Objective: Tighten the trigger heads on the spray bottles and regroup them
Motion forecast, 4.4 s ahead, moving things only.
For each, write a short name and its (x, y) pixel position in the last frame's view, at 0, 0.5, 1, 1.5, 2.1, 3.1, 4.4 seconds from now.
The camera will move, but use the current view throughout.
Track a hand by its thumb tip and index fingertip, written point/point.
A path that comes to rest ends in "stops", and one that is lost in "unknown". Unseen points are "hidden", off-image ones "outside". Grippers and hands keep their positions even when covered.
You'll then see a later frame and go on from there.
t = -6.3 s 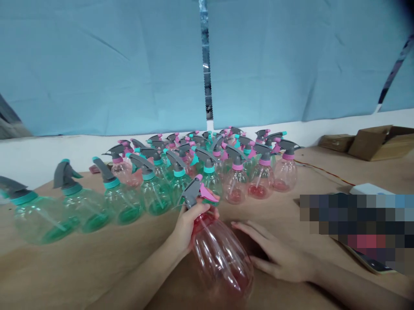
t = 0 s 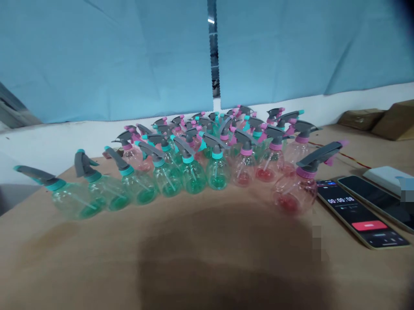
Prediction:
pink spray bottle with grey trigger: (297, 189) (294, 190) (254, 208) (234, 214) (238, 218) stops

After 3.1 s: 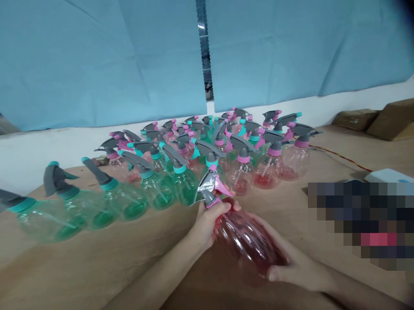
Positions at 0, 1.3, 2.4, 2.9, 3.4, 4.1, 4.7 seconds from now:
pink spray bottle with grey trigger: (239, 232) (239, 231) hidden (137, 228) stops
pink spray bottle with grey trigger: (296, 158) (296, 158) (294, 159) (317, 164) (249, 216) (224, 217) (218, 219)
right hand: (271, 278)/(247, 216) (264, 279)/(245, 216) (290, 150)/(308, 136) (314, 152)/(318, 148) (244, 203)/(244, 194) (229, 242)/(225, 209) (225, 239)/(225, 202)

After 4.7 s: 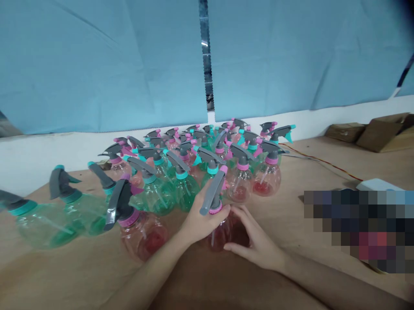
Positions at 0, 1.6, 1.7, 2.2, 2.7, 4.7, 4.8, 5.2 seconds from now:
pink spray bottle with grey trigger: (219, 224) (217, 223) (217, 224) (217, 222) (216, 221) (193, 215) stops
pink spray bottle with grey trigger: (267, 175) (267, 175) (267, 175) (267, 175) (267, 175) (254, 214) (248, 219) (240, 223)
left hand: (229, 205)/(228, 190) (223, 206)/(225, 191) (223, 206)/(225, 193) (224, 205)/(227, 182) (223, 201)/(223, 187) (241, 241)/(228, 202) (248, 233)/(224, 191) (248, 221)/(221, 182)
right hand: (225, 245)/(226, 208) (224, 246)/(222, 209) (225, 246)/(222, 209) (226, 245)/(222, 209) (225, 244)/(223, 206) (248, 223)/(265, 195) unknown

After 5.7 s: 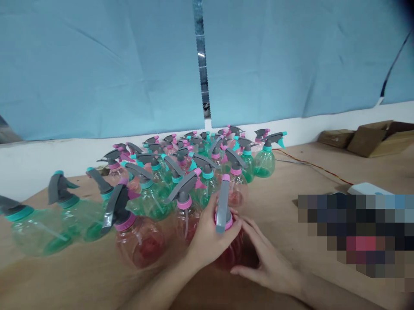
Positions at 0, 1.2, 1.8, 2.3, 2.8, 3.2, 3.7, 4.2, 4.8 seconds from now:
pink spray bottle with grey trigger: (228, 239) (227, 240) (228, 241) (227, 240) (232, 231) (230, 222) (228, 214) (219, 221) (219, 221)
pale pink spray bottle with grey trigger: (236, 184) (236, 184) (236, 184) (236, 184) (236, 184) (239, 183) (262, 200) (258, 224) (258, 226)
left hand: (239, 221)/(232, 196) (238, 223)/(235, 201) (237, 220)/(236, 206) (237, 219)/(238, 213) (239, 224)/(233, 201) (237, 230)/(221, 202) (234, 227)/(234, 204) (260, 246)/(250, 205) (274, 204)/(257, 180)
right hand: (234, 271)/(232, 219) (236, 268)/(231, 217) (236, 266)/(233, 215) (236, 266)/(235, 213) (241, 254)/(237, 213) (235, 189)/(246, 168) (255, 202)/(263, 181) (248, 225)/(258, 199) (255, 226)/(255, 203)

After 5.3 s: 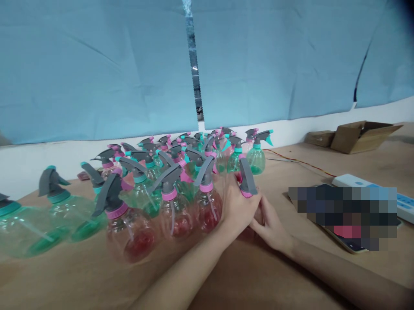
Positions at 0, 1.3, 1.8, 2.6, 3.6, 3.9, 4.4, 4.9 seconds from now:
pink spray bottle with grey trigger: (208, 204) (208, 204) (208, 204) (208, 204) (210, 207) (225, 203) (246, 181) (247, 177)
pale pink spray bottle with grey trigger: (248, 212) (249, 210) (248, 211) (247, 210) (269, 175) (273, 176) stops
left hand: (255, 189)/(246, 178) (251, 188)/(254, 188) (249, 187)/(250, 188) (253, 190)/(252, 191) (220, 223)/(205, 192) (228, 223)/(216, 193) (241, 202)/(233, 176) (229, 257)/(243, 244)
right hand: (244, 214)/(243, 196) (267, 208)/(253, 191) (264, 209)/(253, 192) (247, 228)/(248, 190) (262, 178)/(276, 163) (247, 205)/(259, 175) (249, 200)/(242, 179) (238, 216)/(231, 193)

